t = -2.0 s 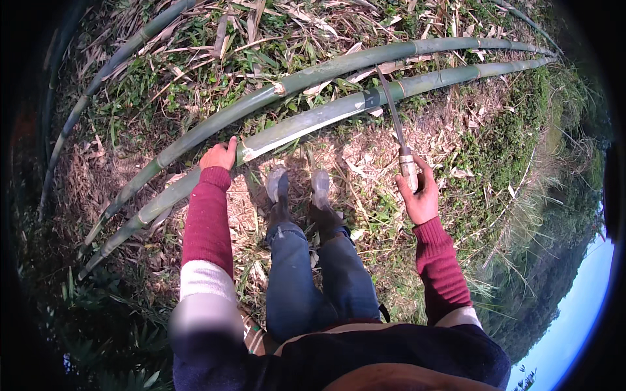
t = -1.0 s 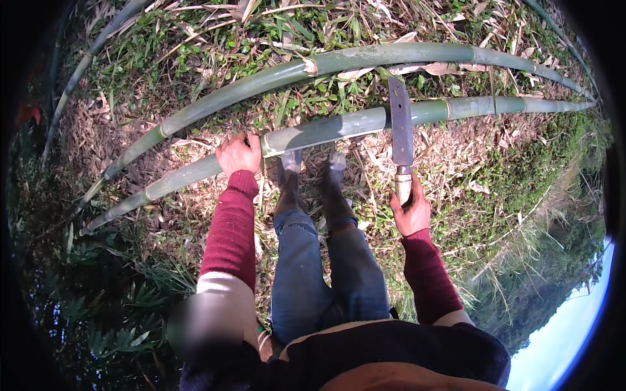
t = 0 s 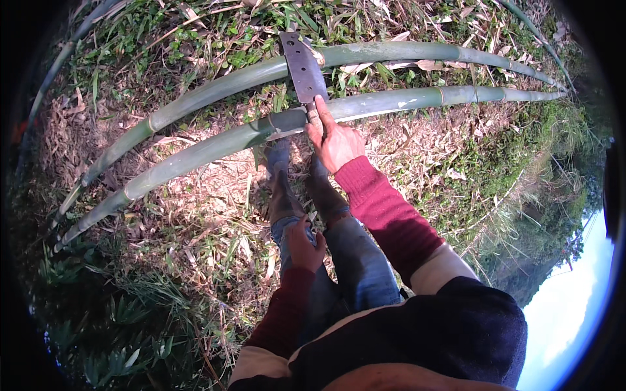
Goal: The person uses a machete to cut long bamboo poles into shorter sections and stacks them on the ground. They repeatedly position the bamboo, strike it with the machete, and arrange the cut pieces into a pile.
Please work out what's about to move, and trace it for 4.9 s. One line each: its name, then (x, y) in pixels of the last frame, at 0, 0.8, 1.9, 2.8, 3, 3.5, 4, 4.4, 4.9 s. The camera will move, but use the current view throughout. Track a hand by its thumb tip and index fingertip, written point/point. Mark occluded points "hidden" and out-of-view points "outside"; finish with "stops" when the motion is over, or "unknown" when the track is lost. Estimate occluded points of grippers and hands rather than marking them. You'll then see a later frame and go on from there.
machete with perforated blade: (306, 80) (277, 83) (398, 88) (262, 107) (268, 108) (349, 137) (363, 191) (369, 196) (381, 235)
green bamboo pole with shaved strip: (293, 119) (293, 119) (293, 119) (293, 119) (293, 119) (293, 119) (319, 117) (309, 103) (309, 103)
green bamboo pole with branch stub: (279, 66) (279, 66) (279, 66) (279, 66) (279, 66) (279, 66) (279, 66) (279, 66) (304, 56)
left hand: (318, 231)/(305, 215) (302, 237)/(291, 222) (288, 232)/(277, 219) (295, 235)/(284, 222) (290, 234)/(282, 222) (257, 192)/(240, 175) (278, 119)/(273, 118) (215, 115)/(196, 92) (200, 106)/(194, 81)
right hand: (301, 128)/(313, 98) (273, 136)/(287, 106) (371, 115)/(393, 104) (252, 164)/(268, 132) (250, 163)/(268, 130) (343, 200)/(364, 172) (356, 243)/(372, 222) (363, 237)/(373, 223) (372, 257)/(385, 252)

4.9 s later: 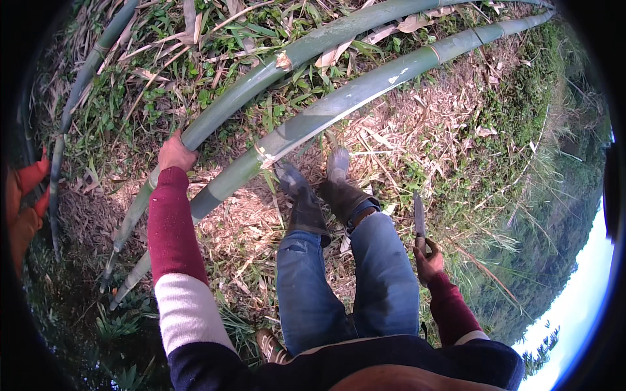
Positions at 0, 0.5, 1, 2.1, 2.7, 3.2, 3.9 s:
machete with perforated blade: (420, 223) (440, 171) (473, 127) (158, 139) (261, 32) (221, 93) (347, 13)
green bamboo pole with branch stub: (276, 66) (262, 33) (270, 18) (222, 42) (202, 60) (232, 40) (230, 41)
left hand: (194, 154)/(181, 133) (140, 191)/(139, 159) (145, 181)/(134, 142) (129, 188)/(140, 170) (133, 184)/(142, 168) (137, 182)/(144, 171) (133, 194)/(146, 170)
right hand: (414, 250)/(428, 240) (422, 219)/(438, 209) (465, 175)/(466, 174) (240, 142)/(248, 122) (290, 105)/(304, 89) (295, 118)/(306, 99) (358, 88)/(371, 81)

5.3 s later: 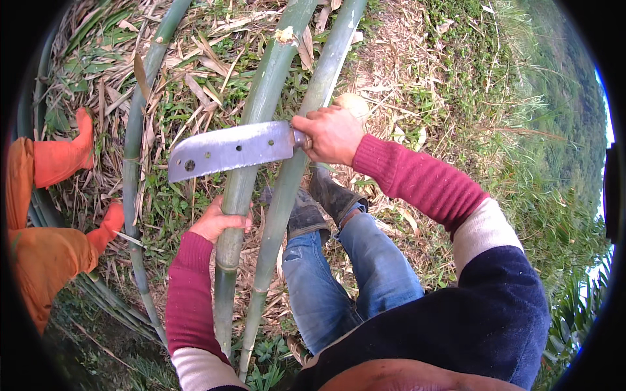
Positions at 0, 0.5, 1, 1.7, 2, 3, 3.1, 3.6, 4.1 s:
machete with perforated blade: (252, 145) (259, 125) (281, 48) (262, 121) (280, 52) (303, 12) (296, 32) (262, 116) (285, 44)
green bamboo pole with branch stub: (271, 73) (264, 66) (258, 82) (270, 76) (268, 86) (279, 85) (282, 89) (270, 82) (271, 84)
left hand: (247, 224)/(249, 204) (241, 236)/(245, 214) (240, 225)/(238, 208) (249, 217)/(244, 199) (250, 213)/(245, 195) (256, 209)/(246, 190) (255, 210)/(245, 190) (254, 210)/(246, 191) (252, 214)/(247, 195)
right hand: (308, 133)/(306, 119) (319, 103)/(320, 89) (332, 68)/(331, 53) (319, 99)/(315, 89) (336, 66)/(333, 57) (326, 25)/(334, 22) (317, 36)/(323, 31) (313, 88)/(309, 78) (334, 62)/(333, 49)

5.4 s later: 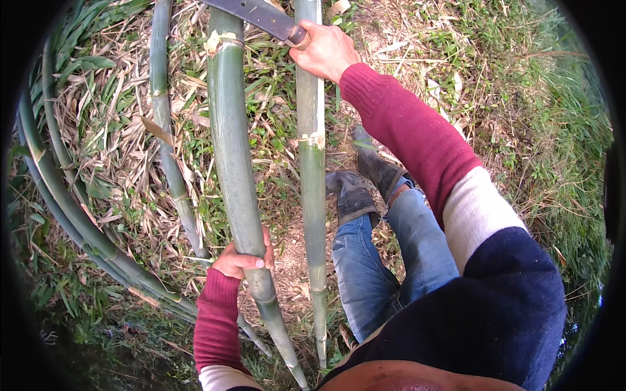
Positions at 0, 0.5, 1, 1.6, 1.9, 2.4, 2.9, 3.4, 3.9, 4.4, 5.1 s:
machete with perforated blade: (264, 17) (226, 76) (225, 150) outside (283, 126) (289, 72) (283, 86) (265, 140) (183, 285) (215, 225) (189, 346)
green bamboo pole with branch stub: (228, 103) (229, 111) (228, 95) (260, 90) (209, 138) (215, 337) outside stops
left hand: (261, 266)/(266, 242) (261, 266)/(265, 243) (261, 267)/(266, 243) (272, 244)/(273, 225) (287, 211)/(274, 195) (301, 174)/(285, 173) (315, 231)/(309, 232) (398, 287)/(401, 284) (374, 320)/(375, 316) (319, 357)/(317, 355) (358, 331)/(363, 325)
right hand: (293, 61)/(293, 47) (299, 73)/(288, 58) (284, 115)/(273, 99) (312, 21)/(311, 5) (331, 118)/(323, 103) (326, 69)/(323, 55) (318, 67)/(314, 53) (301, 120)/(301, 112) (199, 284)/(177, 266) (233, 224)/(227, 207) (192, 343)/(183, 333)

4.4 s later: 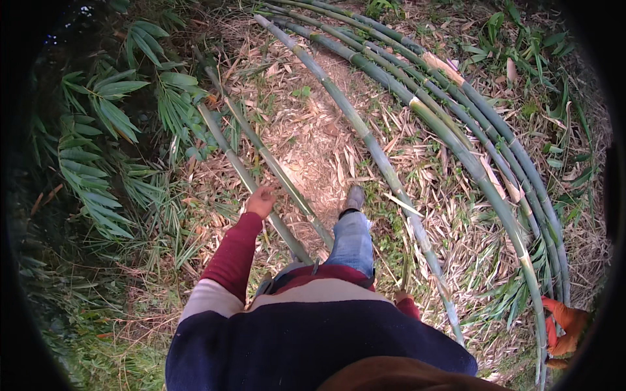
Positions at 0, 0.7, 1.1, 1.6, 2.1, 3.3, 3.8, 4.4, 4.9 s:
machete with perforated blade: (404, 274) (411, 97) (432, 133) (391, 84) (343, 42) hidden hidden hidden hidden
left hand: (272, 200)/(270, 193) (254, 240)/(249, 241) (232, 128)/(230, 127) (229, 114)/(228, 116) (269, 54)/(269, 53) (292, 53)/(295, 48) (286, 58)/(289, 51) (279, 60)/(280, 56) (280, 49)/(282, 47)
right hand: (396, 290)/(400, 291) (413, 123)/(421, 127) (413, 156)/(417, 154) (350, 63)/(357, 64) (342, 61)/(350, 64) (290, 111)/(293, 115) (290, 117)/(293, 121) (309, 121)/(313, 127) (317, 137)/(326, 147)

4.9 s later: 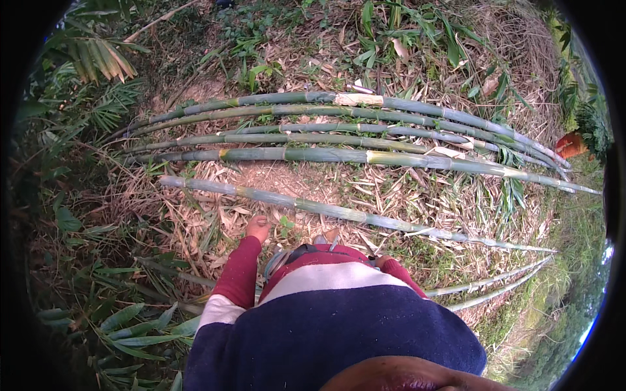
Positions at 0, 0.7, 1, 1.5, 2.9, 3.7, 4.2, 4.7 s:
left hand: (270, 225)/(265, 220) (259, 240)/(251, 234) (259, 231)/(254, 223) (261, 229)/(260, 224) unknown
right hand: (369, 266)/(374, 262) (370, 253)/(374, 252) (366, 257)/(369, 254) (373, 276)/(375, 270) (369, 259)/(370, 256) (369, 261)/(370, 257) (370, 252)/(374, 252) (360, 225)/(368, 220)

